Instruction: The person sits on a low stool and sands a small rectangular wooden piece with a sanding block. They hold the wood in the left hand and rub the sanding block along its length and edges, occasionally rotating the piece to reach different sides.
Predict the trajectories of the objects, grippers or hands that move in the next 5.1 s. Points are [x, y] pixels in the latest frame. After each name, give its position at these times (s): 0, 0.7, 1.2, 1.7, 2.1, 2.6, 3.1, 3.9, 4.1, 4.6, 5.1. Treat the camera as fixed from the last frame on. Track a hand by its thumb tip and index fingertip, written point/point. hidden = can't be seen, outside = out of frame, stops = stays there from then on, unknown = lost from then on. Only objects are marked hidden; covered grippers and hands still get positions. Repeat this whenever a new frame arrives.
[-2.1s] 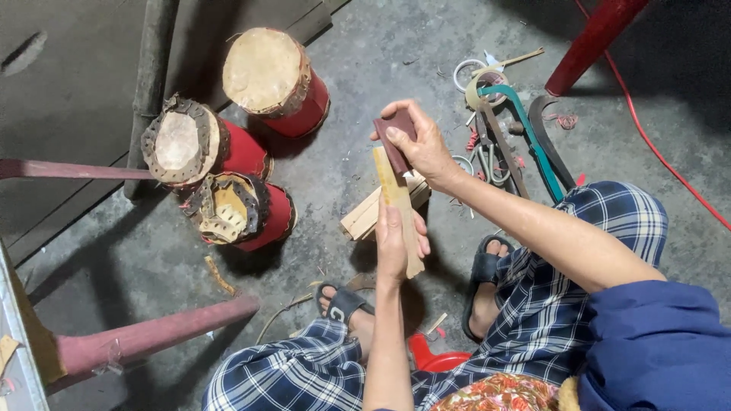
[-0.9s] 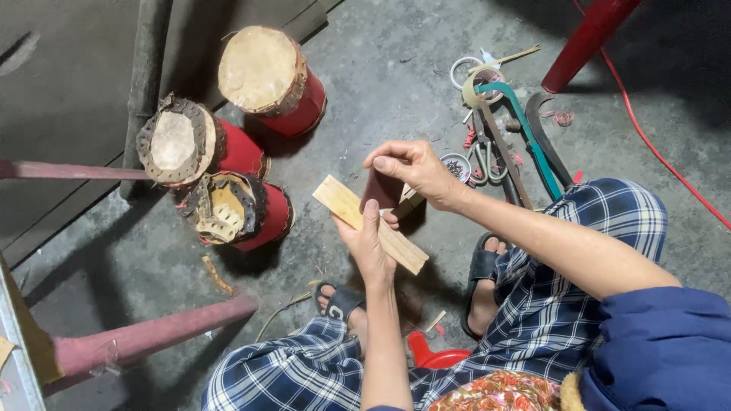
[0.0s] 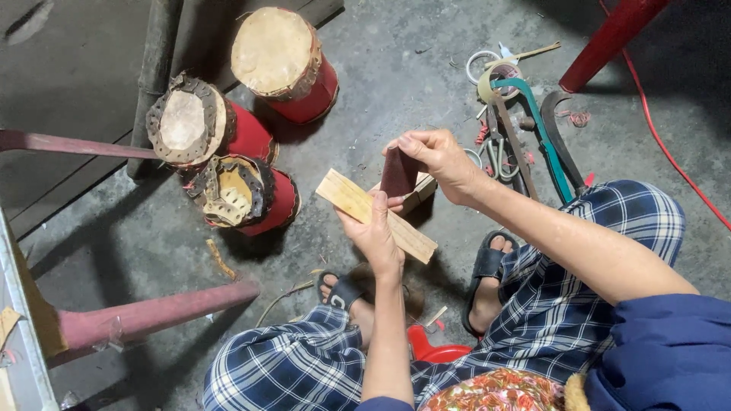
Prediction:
light wooden slat: [376, 216] [378, 216] [363, 218] [356, 224] [372, 220] [378, 225] [390, 236] [388, 218] [390, 215] [394, 216] [396, 219]
folded maroon sandpaper: [400, 172] [396, 170] [390, 185] [378, 198] [383, 174] [392, 149] [381, 166] [392, 149] [382, 175] [392, 148] [394, 148]
left hand: [382, 191]/[342, 186] [379, 191]/[346, 186] [374, 194]/[331, 188] [359, 197]/[336, 200] [329, 202]/[357, 196] [351, 194]/[346, 176] [368, 190]/[364, 184] [361, 191]/[375, 176] [362, 192]/[371, 175] [368, 190]/[377, 173] [369, 190]/[376, 171]
right hand: [396, 136]/[384, 148] [388, 163]/[390, 156] [382, 184]/[381, 182] [381, 205]/[375, 178] [385, 184]/[383, 175] [390, 159]/[396, 156] [378, 172]/[385, 177] [395, 152]/[404, 153] [379, 181]/[395, 183] [393, 154]/[403, 162] [388, 155]/[403, 163]

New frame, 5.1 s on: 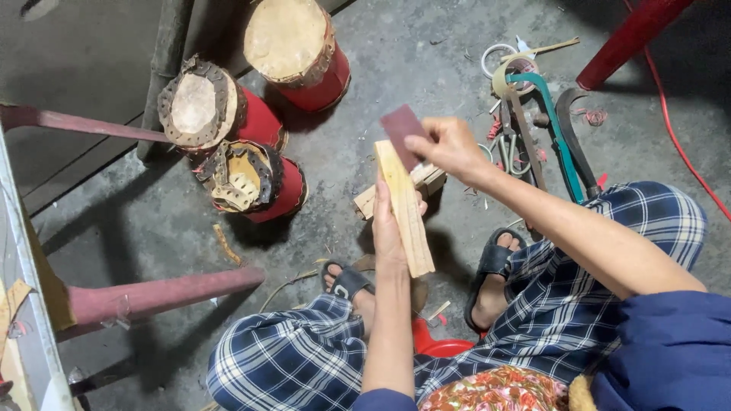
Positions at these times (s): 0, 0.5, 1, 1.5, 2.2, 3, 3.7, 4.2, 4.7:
folded maroon sandpaper: [407, 137] [401, 142] [403, 135] [406, 140] [439, 94] [407, 132] [403, 142] [410, 132] [416, 131]
left hand: [379, 179]/[386, 160] [378, 183]/[390, 164] [382, 173]/[395, 163] [386, 174]/[395, 154] [385, 174]/[391, 149] [397, 179]/[388, 151] [374, 177]/[412, 185] stops
right hand: [400, 143]/[415, 153] [398, 147]/[411, 154] [401, 140]/[416, 146] [396, 145]/[409, 155] [437, 99]/[444, 111] [401, 130]/[415, 146] [398, 149]/[408, 152] [405, 139]/[415, 147] [410, 137]/[421, 146]

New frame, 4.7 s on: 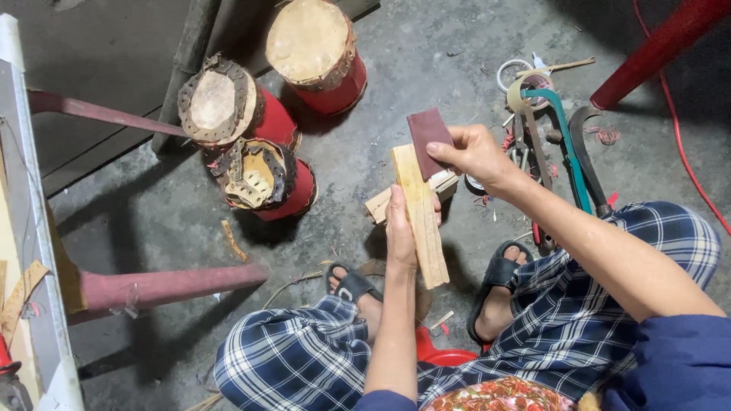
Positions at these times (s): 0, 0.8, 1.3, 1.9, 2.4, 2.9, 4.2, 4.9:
light wooden slat: [420, 216] [421, 214] [426, 211] [435, 186] [432, 186] [428, 187] [423, 194] [422, 191]
folded maroon sandpaper: [432, 143] [431, 140] [441, 141] [459, 115] [450, 126] [438, 134] [423, 156] [426, 149]
left hand: [392, 186]/[428, 190] [393, 184]/[433, 191] [403, 186]/[428, 174] [416, 188]/[428, 164] [414, 187]/[425, 163] [413, 189]/[422, 166] stops
right hand: [426, 148]/[436, 157] [426, 140]/[437, 152] [427, 141]/[434, 149] [445, 115]/[463, 76] [437, 131]/[442, 90] [429, 138]/[427, 101] [420, 163]/[407, 126] [421, 152]/[411, 117]

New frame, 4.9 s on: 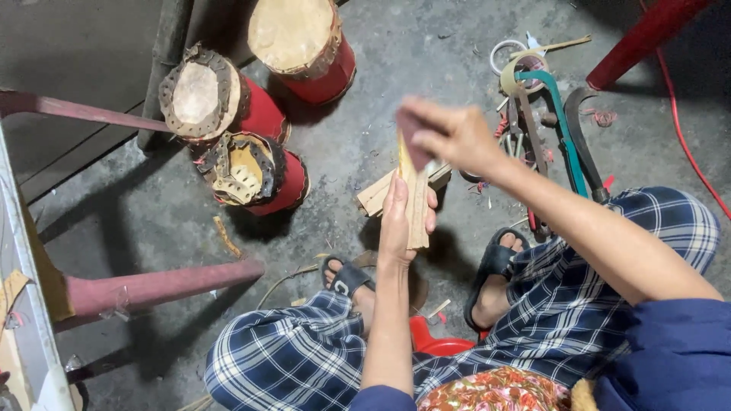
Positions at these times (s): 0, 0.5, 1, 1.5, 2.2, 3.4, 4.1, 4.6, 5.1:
folded maroon sandpaper: [416, 138] [425, 119] [429, 116] [415, 137] [437, 102] [423, 129] stops
left hand: [398, 180]/[411, 160] [401, 179]/[413, 158] [404, 177]/[424, 161] [407, 181]/[407, 161] [396, 179]/[403, 157] [393, 180]/[395, 156] [399, 180]/[412, 164] [395, 178]/[398, 152] [398, 178]/[413, 161]
right hand: [411, 141]/[399, 104] [418, 123]/[412, 86] [425, 115]/[420, 78] [417, 144]/[397, 114] [437, 99]/[432, 60] [418, 127]/[406, 93] [417, 132]/[410, 94] [418, 139]/[406, 102] [421, 134]/[413, 96]

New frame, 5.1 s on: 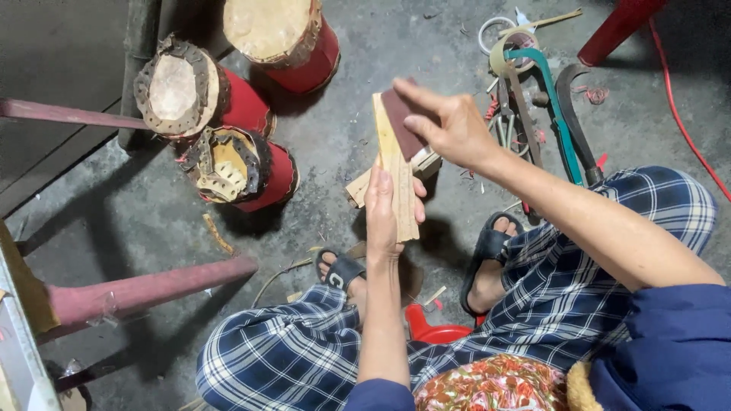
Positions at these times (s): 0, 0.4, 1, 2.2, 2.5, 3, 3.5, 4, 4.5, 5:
light wooden slat: [396, 167] [402, 167] [400, 170] [399, 170] [399, 169] [408, 167] [398, 170] [414, 166] [403, 167] [399, 167]
folded maroon sandpaper: [407, 121] [414, 100] [400, 132] [401, 141] [401, 139] [422, 87] [397, 137] [448, 60] [405, 120] [401, 126]
right hand: [407, 122]/[396, 83] [415, 100]/[408, 62] [400, 135]/[386, 103] [406, 145]/[392, 112] [403, 142]/[391, 108] [418, 95]/[411, 58] [393, 139]/[385, 112] [456, 54]/[456, 21] [409, 119]/[391, 92] [405, 122]/[390, 98]

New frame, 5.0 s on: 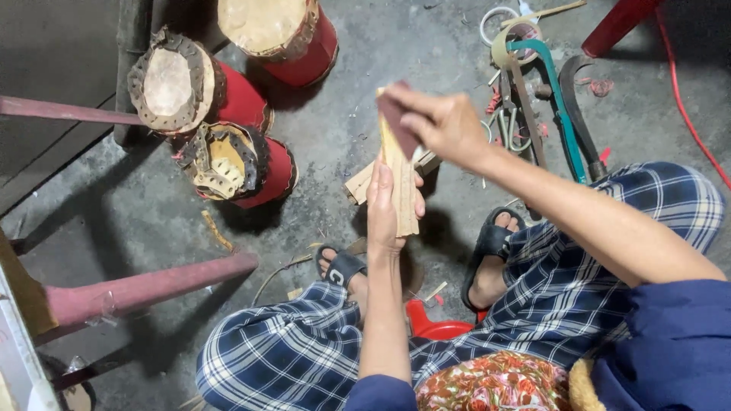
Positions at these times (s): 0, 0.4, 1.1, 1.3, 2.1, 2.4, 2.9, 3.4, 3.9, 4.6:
light wooden slat: [399, 163] [405, 163] [403, 163] [400, 163] [382, 157] [380, 160] [351, 172] [338, 171] [344, 164] [353, 168]
folded maroon sandpaper: [401, 121] [407, 106] [412, 96] [410, 99] [419, 96] [403, 151] [397, 149] [388, 153] [400, 157] [404, 158]
left hand: [382, 164]/[391, 142] [388, 165]/[402, 143] [384, 165]/[398, 144] [381, 163]/[404, 150] [368, 165]/[375, 141] [393, 171]/[362, 141] [394, 169]/[334, 155] [385, 170]/[317, 159] [390, 169]/[327, 146] [389, 166]/[338, 153]
right hand: [405, 117]/[389, 92] [413, 104]/[401, 68] [414, 94]/[408, 61] [419, 92]/[403, 63] [428, 96]/[409, 61] [402, 146]/[380, 125] [401, 160]/[384, 87] [402, 171]/[379, 127] [405, 158]/[397, 147] [401, 159]/[401, 145]

